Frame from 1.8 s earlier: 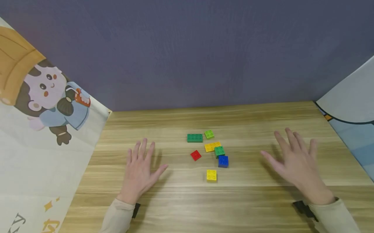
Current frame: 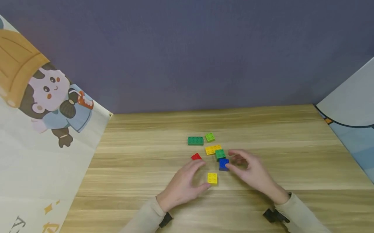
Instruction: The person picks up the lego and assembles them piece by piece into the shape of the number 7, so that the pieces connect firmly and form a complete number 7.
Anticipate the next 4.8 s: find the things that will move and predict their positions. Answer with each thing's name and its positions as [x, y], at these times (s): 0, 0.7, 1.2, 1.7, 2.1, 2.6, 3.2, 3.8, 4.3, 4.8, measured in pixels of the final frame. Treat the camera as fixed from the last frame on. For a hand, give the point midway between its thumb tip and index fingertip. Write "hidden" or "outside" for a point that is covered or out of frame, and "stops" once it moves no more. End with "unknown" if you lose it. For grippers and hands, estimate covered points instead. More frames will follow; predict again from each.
yellow square lego brick: [212, 178] [212, 178] [212, 178] [213, 178] [212, 176] [215, 171] [214, 171] [214, 175] stops
blue square lego brick: [224, 164] [224, 164] [224, 164] [224, 164] [225, 163] [226, 160] [221, 163] [217, 167] stops
right hand: [230, 160] [227, 166] [227, 167] [227, 167] [228, 165] [229, 161] [225, 164] [220, 168] stops

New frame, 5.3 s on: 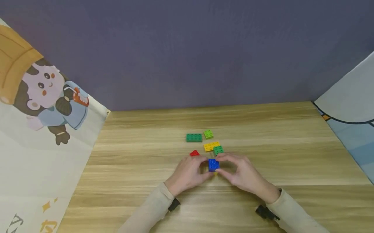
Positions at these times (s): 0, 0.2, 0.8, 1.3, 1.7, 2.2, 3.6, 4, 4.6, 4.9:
green square lego brick: [219, 150] [219, 150] [219, 150] [219, 150] [219, 150] [218, 151] [221, 149] [220, 150] [217, 155] [217, 157]
right hand: [218, 169] [218, 169] [218, 168] [225, 153] [224, 151] [222, 151] [225, 148] [224, 149] [222, 154] [221, 158]

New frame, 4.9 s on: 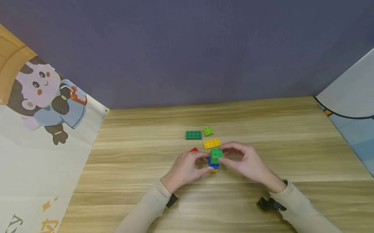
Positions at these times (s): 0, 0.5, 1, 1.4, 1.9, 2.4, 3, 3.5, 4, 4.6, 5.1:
right hand: [221, 156] [218, 159] [218, 162] [218, 163] [219, 163] [218, 160] [218, 161] [218, 161] [220, 160] [225, 147] [223, 140]

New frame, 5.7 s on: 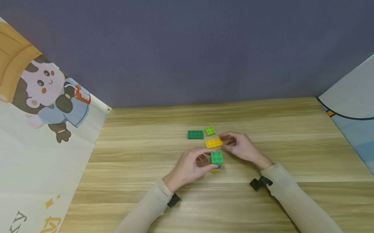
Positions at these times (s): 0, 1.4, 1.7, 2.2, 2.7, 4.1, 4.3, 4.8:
green square lego brick: [217, 158] [216, 162] [217, 161] [217, 161] [217, 161] [217, 167] stops
long yellow lego plate: [214, 142] [212, 145] [214, 145] [214, 142] [214, 141] [211, 160] stops
right hand: [223, 142] [220, 146] [222, 146] [223, 146] [224, 144] [220, 162] stops

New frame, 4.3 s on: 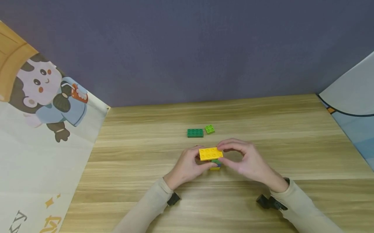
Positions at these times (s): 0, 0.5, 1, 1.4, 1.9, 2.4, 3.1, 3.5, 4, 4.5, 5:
left hand: [217, 161] [218, 161] [218, 160] [220, 156] [220, 156] [220, 156] [220, 157] [220, 158] [202, 152] stops
right hand: [220, 157] [220, 159] [221, 160] [221, 160] [221, 160] [222, 160] [221, 159] [221, 159] [220, 165] stops

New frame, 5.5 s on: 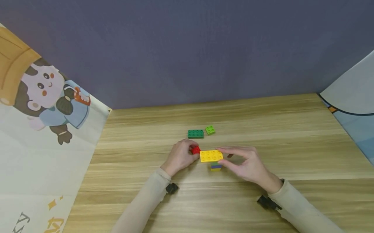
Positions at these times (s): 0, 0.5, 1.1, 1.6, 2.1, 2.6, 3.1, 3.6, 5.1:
left hand: [201, 152] [200, 150] [199, 149] [199, 153] [201, 158] [202, 159] stops
right hand: [221, 160] [221, 160] [221, 159] [221, 159] [221, 159] [222, 159] [222, 159] [222, 159] [223, 141]

